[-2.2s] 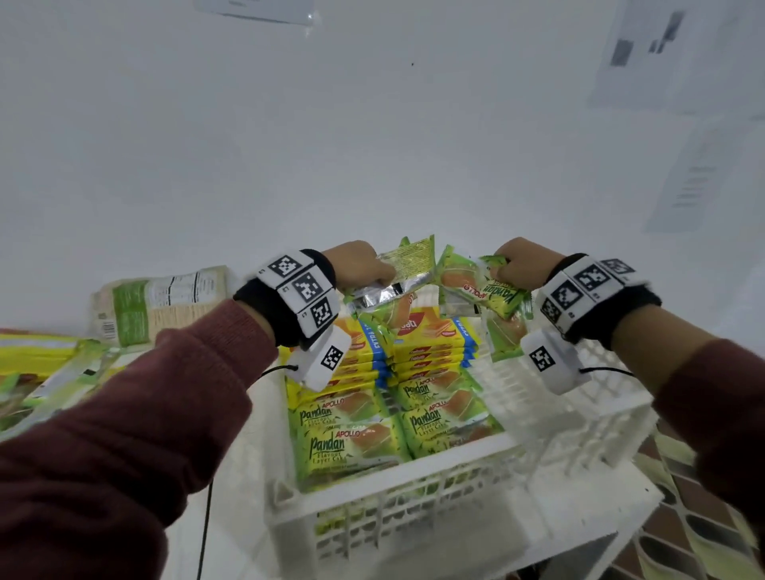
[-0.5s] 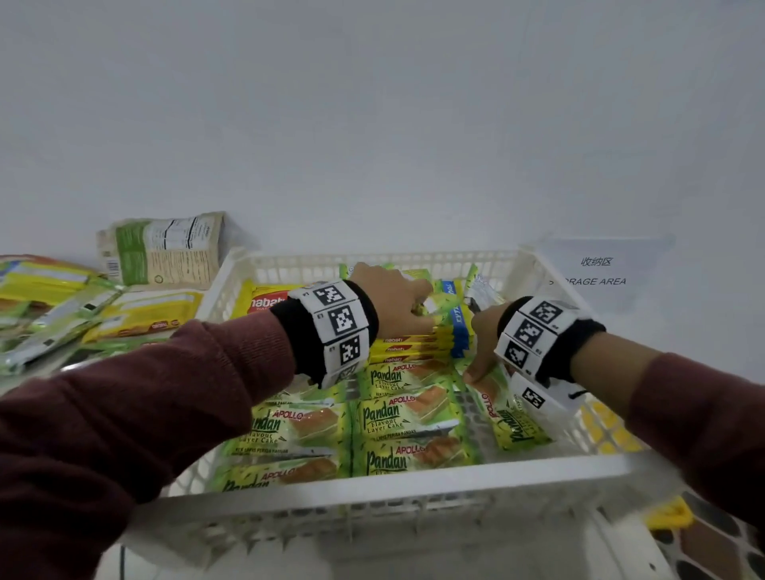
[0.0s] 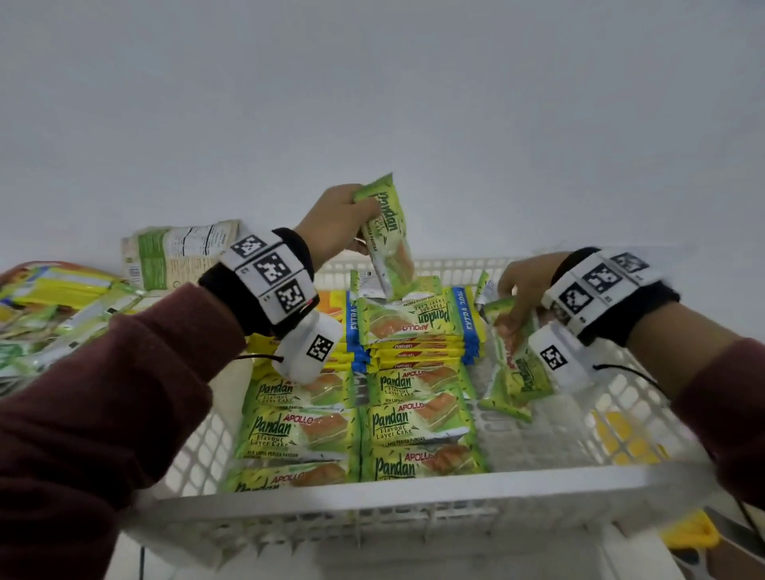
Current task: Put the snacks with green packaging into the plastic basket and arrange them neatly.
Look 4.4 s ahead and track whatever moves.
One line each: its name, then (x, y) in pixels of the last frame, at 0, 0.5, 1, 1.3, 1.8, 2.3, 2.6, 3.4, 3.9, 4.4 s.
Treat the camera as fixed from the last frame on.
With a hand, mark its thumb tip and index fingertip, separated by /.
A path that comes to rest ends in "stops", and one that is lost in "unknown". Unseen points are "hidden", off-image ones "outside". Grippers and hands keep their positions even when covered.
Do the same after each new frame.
green Pandan cake packet: (386, 236) (352, 386) (350, 424) (335, 421) (294, 439) stops
green Pandan cake packet: (520, 356) (436, 419) (422, 429) (420, 409) (418, 425) stops
green Pandan cake packet: (406, 319) (406, 319) (406, 319) (406, 319) (406, 319) (406, 319) (406, 319) (392, 325) (487, 424) (487, 424)
left hand: (376, 208)/(386, 212) (340, 361)/(360, 320) (332, 404)/(381, 397) (342, 389)/(360, 369) (334, 403)/(360, 370) (323, 388)/(357, 374) (314, 390)/(353, 375) (362, 335)/(344, 346) (430, 334)/(452, 319) (396, 267)/(414, 262)
right hand: (493, 333)/(515, 314) (433, 381)/(402, 356) (460, 444)/(417, 399) (440, 419)/(419, 380) (425, 392)/(399, 372) (387, 384)/(355, 372) (385, 386)/(362, 386) (394, 366)/(385, 370) (437, 374)/(431, 388) (440, 326)/(451, 319)

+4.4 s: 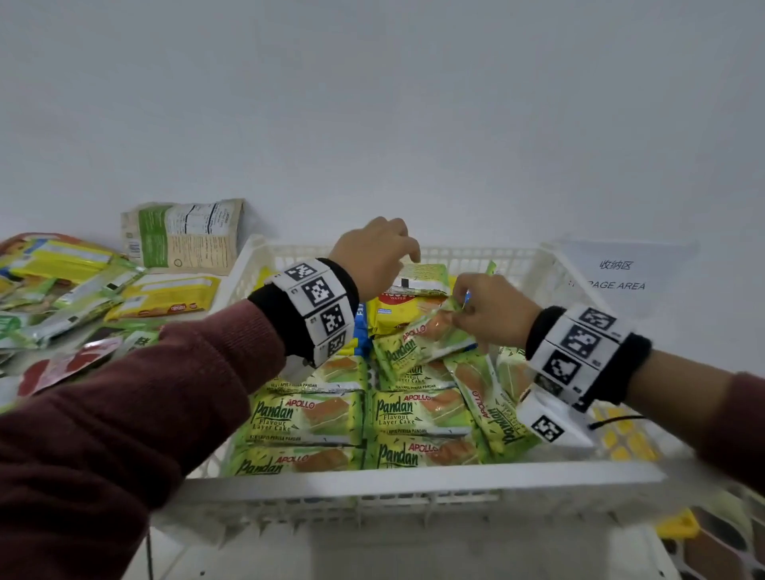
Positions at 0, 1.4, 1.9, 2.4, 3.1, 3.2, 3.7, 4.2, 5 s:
green Pandan cake packet: (490, 404) (495, 411) (520, 379) (454, 329) (417, 407) stops
green Pandan cake packet: (418, 279) (418, 280) (376, 278) (365, 281) (320, 297) (327, 303) (321, 415) (311, 427) (312, 410)
green Pandan cake packet: (422, 341) (408, 366) stops
left hand: (404, 253)/(422, 249) (407, 286)/(404, 261) (394, 269)/(410, 265) (338, 290)/(384, 280) (353, 293)/(330, 282) (363, 300)/(332, 296) (346, 399)/(336, 391) (310, 411)/(333, 412) (347, 362)/(334, 355)
right hand: (446, 315)/(457, 308) (472, 384)/(497, 363) (521, 354)/(505, 326) (458, 290)/(467, 296) (456, 391)/(471, 372) (437, 387)/(417, 356) (432, 423)/(389, 395) (416, 415)/(371, 389) (454, 364)/(417, 354)

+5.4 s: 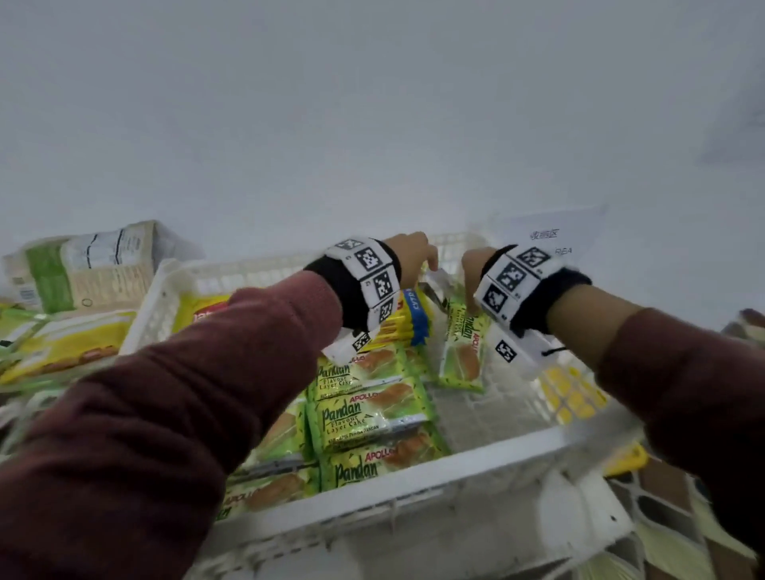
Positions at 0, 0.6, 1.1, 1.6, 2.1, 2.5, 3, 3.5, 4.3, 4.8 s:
green Pandan cake packet: (439, 289) (432, 293) (424, 232) (315, 214) (246, 348) (246, 368) (244, 434) (251, 484) (224, 467) (224, 467)
green Pandan cake packet: (464, 347) (458, 352) (452, 275) (415, 269) (363, 410) (358, 421) (366, 416) (370, 404) stops
left hand: (414, 276)/(435, 262) (419, 269)/(423, 266) (424, 211)/(411, 216) (334, 156)/(337, 144) (260, 326)/(274, 274) (262, 351)/(275, 336) (260, 408)/(271, 403) (277, 459)/(278, 450) (283, 308)/(272, 306) outside
right hand: (463, 293)/(460, 287) (462, 309)/(471, 306) (452, 251)/(456, 242) (403, 217)/(399, 214) (351, 381)/(352, 369) (339, 403)/(354, 387) (382, 443)/(334, 435) (394, 400)/(365, 395) (334, 400)/(301, 402) outside

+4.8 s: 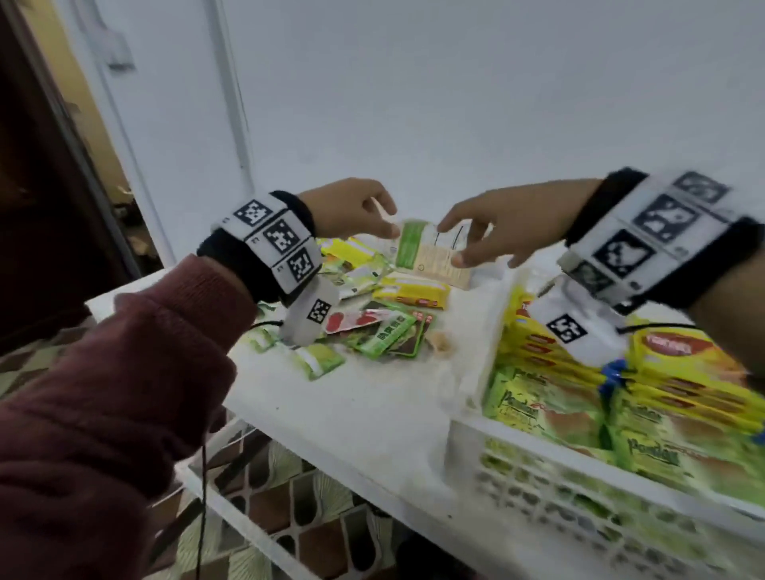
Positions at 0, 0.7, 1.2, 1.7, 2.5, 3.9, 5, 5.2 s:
green vegetable snack pouch: (388, 334) (388, 334) (385, 334) (390, 330) (417, 269) outside outside outside
green vegetable snack pouch: hidden (388, 314) (382, 310) (385, 305) (426, 242) (701, 454) (701, 493) (703, 482)
red and pink snack pouch: (350, 321) (350, 321) (359, 320) (365, 321) (360, 259) (713, 367) (629, 469) (629, 469)
green Pandan cake packet: hidden (324, 363) (328, 354) (331, 350) (309, 294) (637, 415) hidden hidden
white and green snack pouch: hidden hidden hidden hidden hidden (567, 383) (557, 329) (557, 329)
left hand: (400, 228)/(394, 213) (328, 357)/(348, 298) (340, 347)/(348, 317) (338, 343)/(348, 318) (340, 263)/(346, 247) (617, 350)/(635, 356) (700, 452)/(680, 430) (691, 419)/(682, 423)
right hand: (450, 262)/(437, 232) (371, 326)/(429, 308) (373, 327)/(426, 306) (384, 321)/(436, 292) (426, 253)/(468, 224) (732, 447)/(683, 404) (704, 434)/(693, 429) (702, 437)/(698, 434)

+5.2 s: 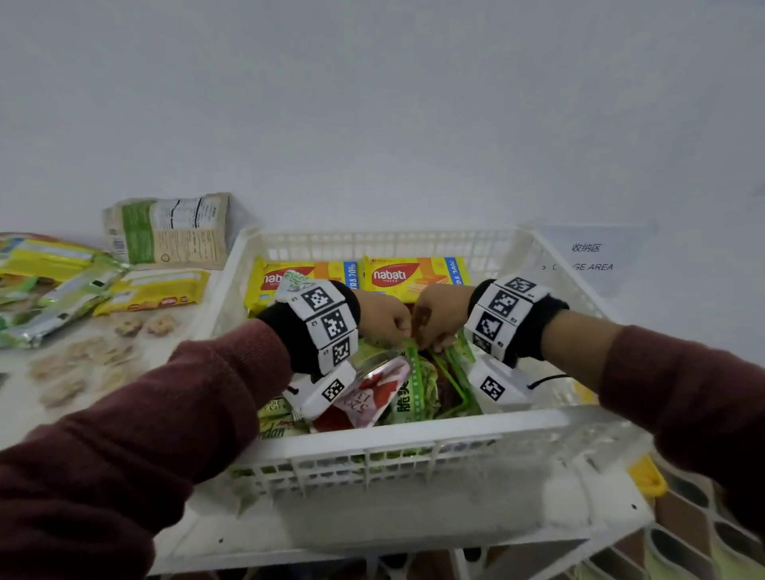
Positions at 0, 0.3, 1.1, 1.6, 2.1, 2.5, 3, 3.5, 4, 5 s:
green vegetable snack pouch: (457, 373) (447, 375) (503, 287) (483, 330) (487, 330) stops
green vegetable snack pouch: (416, 385) (410, 380) (412, 300) (404, 307) (484, 284) (533, 369) (522, 380) stops
green vegetable snack pouch: hidden hidden (431, 380) (431, 380) (431, 380) (431, 380) (431, 380) (431, 380) (434, 371) (392, 294)
left hand: (404, 337)/(403, 341) (399, 353)/(398, 336) (408, 263)/(412, 263) (396, 278)/(408, 255) (485, 228)/(504, 224) (536, 337)/(542, 322) (526, 316)/(539, 310) (416, 358)/(399, 334) (414, 359)/(416, 322) (387, 264)/(397, 259)
right hand: (418, 346)/(417, 343) (415, 348)/(422, 344) (512, 248)/(510, 243) (497, 311)/(499, 310) (522, 246)/(498, 231) (576, 298)/(561, 264) (564, 291)/(550, 259) (459, 344)/(468, 344) (453, 336)/(444, 342) (445, 321)/(424, 317)

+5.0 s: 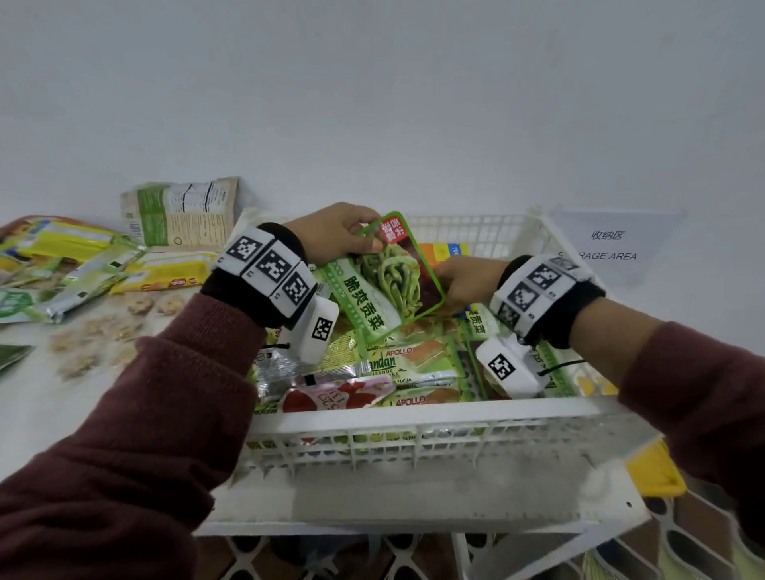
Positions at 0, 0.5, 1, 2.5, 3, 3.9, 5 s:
green vegetable snack pouch: (385, 279) (513, 224) (496, 296) (500, 299) (500, 299) hidden hidden
red and pink snack pouch: (338, 393) (338, 393) (338, 393) (476, 210) (486, 302) hidden hidden
green Pandan cake packet: hidden hidden hidden (327, 298) (331, 273) (265, 222) (307, 371)
green Pandan cake packet: hidden hidden hidden (285, 315) (285, 315) (325, 306) (427, 336)
left hand: (381, 248)/(392, 243) (402, 300)/(404, 261) (352, 354)/(356, 338) (335, 279)/(328, 272) (317, 245)/(329, 234) (231, 197)/(255, 180) (315, 360)/(335, 331)
right hand: (443, 308)/(423, 303) (523, 221)/(534, 181) (512, 278)/(513, 275) (480, 235)/(481, 208) (506, 239)/(508, 240) (337, 285)/(326, 246) (420, 339)/(409, 324)

